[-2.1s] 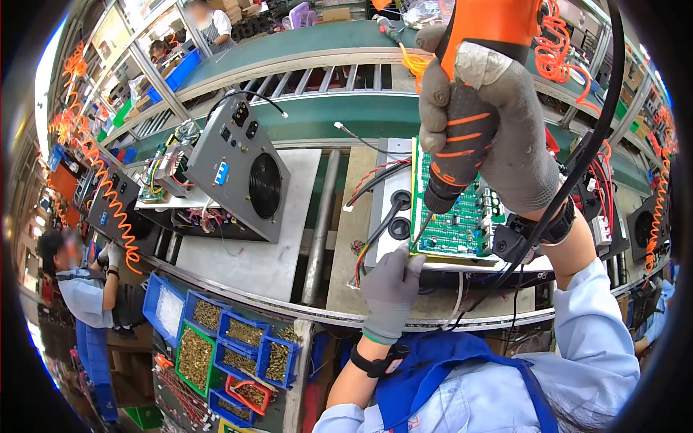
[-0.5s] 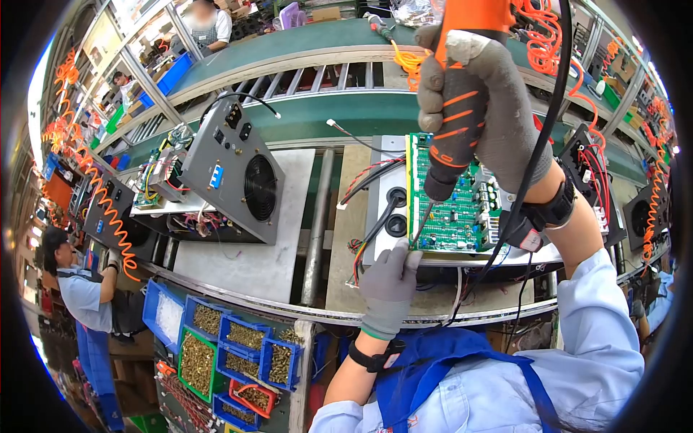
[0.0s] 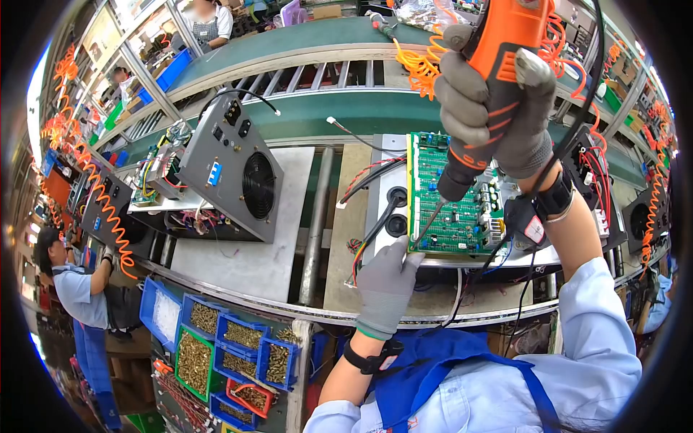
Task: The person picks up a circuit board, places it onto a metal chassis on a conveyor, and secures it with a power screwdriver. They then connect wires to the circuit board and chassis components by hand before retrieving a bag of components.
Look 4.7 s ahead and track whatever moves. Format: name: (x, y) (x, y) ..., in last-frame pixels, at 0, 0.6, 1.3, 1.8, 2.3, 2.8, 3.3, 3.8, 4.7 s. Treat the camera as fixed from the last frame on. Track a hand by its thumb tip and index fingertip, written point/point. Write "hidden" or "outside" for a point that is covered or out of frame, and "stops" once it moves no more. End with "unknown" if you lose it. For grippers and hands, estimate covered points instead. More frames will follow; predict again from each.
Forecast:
orange and black power screwdriver: (500, 87) (442, 78) (469, 77) (543, 105) (591, 149) (598, 162) (586, 148) (552, 113) (504, 102)
green circuit board: (457, 204) (457, 204) (457, 204) (450, 191) (460, 187) (470, 187) (470, 186) (455, 190) (455, 190)
left hand: (417, 257)/(404, 238) (416, 255)/(402, 241) (418, 256)/(405, 227) (418, 187)/(397, 194) (423, 181)/(403, 188) (421, 180)/(403, 186) (418, 179)/(402, 188) (412, 186)/(397, 192) (416, 257)/(404, 251)
right hand: (519, 47)/(437, 31) (437, 34)/(390, 41) (474, 42)/(426, 35) (557, 85)/(491, 53) (606, 152)/(547, 91) (610, 164)/(561, 101) (604, 127)/(555, 89) (543, 93)/(504, 66) (506, 69)/(448, 48)

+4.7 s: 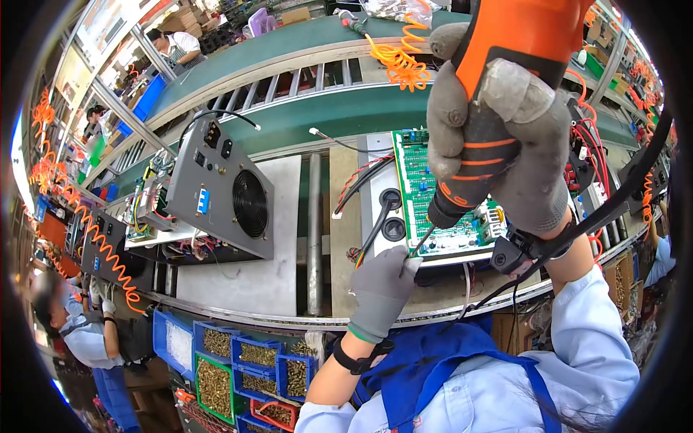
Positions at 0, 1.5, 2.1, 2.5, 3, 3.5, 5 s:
orange and black power screwdriver: (498, 103) (443, 94) (395, 108) (449, 108) (493, 97) (506, 85) (578, 317)
left hand: (417, 259)/(405, 255) (420, 256)/(407, 255) (418, 259)/(406, 253) (421, 257)/(408, 246) (419, 257)/(403, 259) (416, 257)/(403, 250) (516, 252)/(545, 270)
right hand: (499, 68)/(426, 45) (413, 51)/(380, 53) (336, 109)/(312, 88) (440, 63)/(360, 54) (486, 57)/(411, 38) (532, 5)/(452, 5) (587, 356)/(599, 335)

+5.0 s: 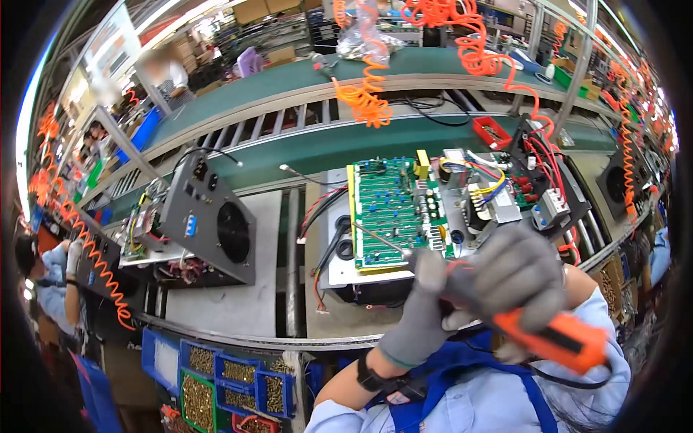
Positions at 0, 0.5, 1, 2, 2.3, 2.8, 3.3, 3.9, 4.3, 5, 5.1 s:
orange and black power screwdriver: (500, 306) (367, 332) (369, 316) (369, 316) (366, 316) (357, 326) (425, 291) (393, 157) (370, 166) (325, 146) (325, 144)
left hand: (426, 251)/(472, 270) (347, 317)/(358, 310) (359, 299)/(353, 270) (363, 299)/(352, 269) (362, 299)/(350, 267) (348, 307)/(339, 276) (379, 270)/(385, 246) (360, 277)/(352, 267) (362, 276)/(355, 269) stops
right hand: (512, 343)/(520, 320) (411, 198)/(420, 177) (408, 185)/(419, 186) (409, 195)/(413, 188) (409, 195)/(412, 185) (412, 197)/(400, 164) (399, 303)/(386, 278) (368, 144)/(349, 95) (342, 170)/(324, 107) (285, 142)/(284, 124) (285, 143)/(284, 124)

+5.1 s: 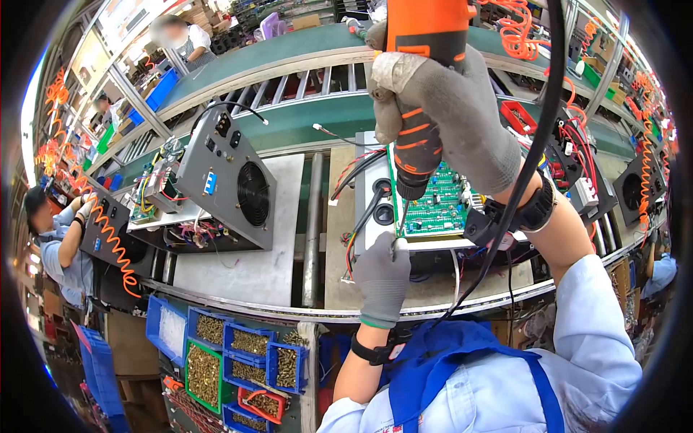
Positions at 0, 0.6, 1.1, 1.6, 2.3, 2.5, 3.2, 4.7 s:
orange and black power screwdriver: (422, 78) (410, 85) (397, 85) (634, 280) (628, 294) (628, 292) (634, 281) (638, 277)
left hand: (400, 246)/(394, 238) (399, 244)/(397, 239) (400, 245)/(395, 237) (436, 291)/(443, 279) (484, 283)/(492, 285) (486, 280)/(496, 284) (508, 244)/(515, 249) (490, 232)/(485, 185)
right hand: (382, 66)/(368, 53) (368, 74)/(357, 58) (352, 89)/(333, 75) unknown

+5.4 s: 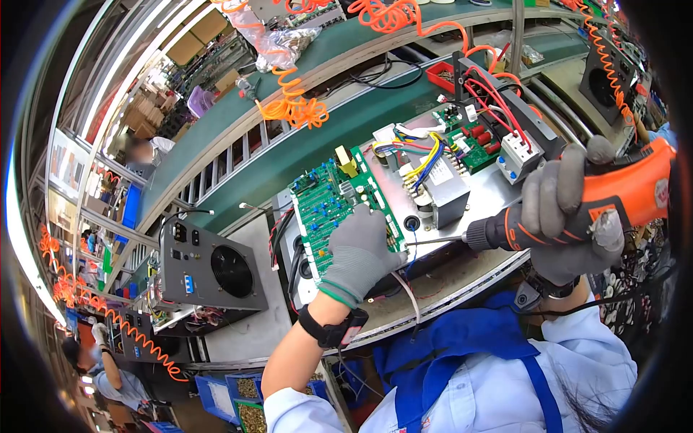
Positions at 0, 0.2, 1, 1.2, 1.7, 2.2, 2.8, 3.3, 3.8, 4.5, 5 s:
orange and black power screwdriver: (574, 211) (555, 192) (343, 121) (316, 128) (325, 113) (333, 132) (543, 205) (486, 263) (306, 258) (214, 181) (198, 182)
left hand: (401, 255)/(376, 230) (401, 254)/(376, 231) (391, 250)/(379, 228) (398, 247)/(382, 238) (400, 252)/(379, 232) (392, 258)/(380, 234) (337, 319)/(339, 301) (320, 317)/(343, 315) (273, 278)/(290, 278) (262, 279)/(270, 265) (253, 275)/(267, 272)
right hand: (607, 225)/(586, 133) (574, 201)/(544, 104) (294, 139)/(299, 113) (268, 150)/(285, 129) (273, 130)/(282, 110) (296, 155)/(283, 124) (615, 214)/(515, 28) (563, 258)/(517, 134) (328, 313)/(302, 164) (187, 172)/(206, 124) (171, 176)/(191, 134)

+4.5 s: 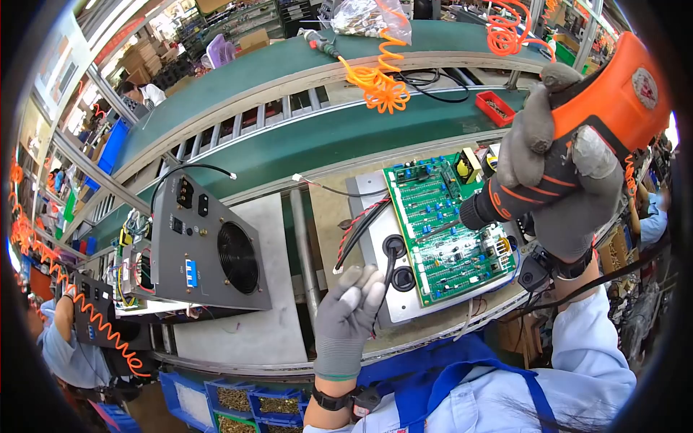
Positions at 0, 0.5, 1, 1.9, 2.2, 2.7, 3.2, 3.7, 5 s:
orange and black power screwdriver: (563, 152) (510, 128) (473, 107) (583, 198) (503, 172) (586, 228) (586, 220) (602, 172) (381, 21)
left hand: (349, 289)/(360, 270) (325, 281)/(345, 278) (336, 262)/(352, 254) (354, 270)/(367, 262) (352, 279)/(362, 269) (359, 263)/(375, 253) (350, 257)/(368, 252) (333, 221)/(353, 213) (382, 178)/(383, 172)
right hand: (589, 126)/(535, 61) (528, 92)/(470, 41) (443, 80)/(410, 52) (632, 243)/(567, 54) (451, 237)/(429, 104) (637, 238)/(589, 53) (636, 275)/(629, 93) unknown

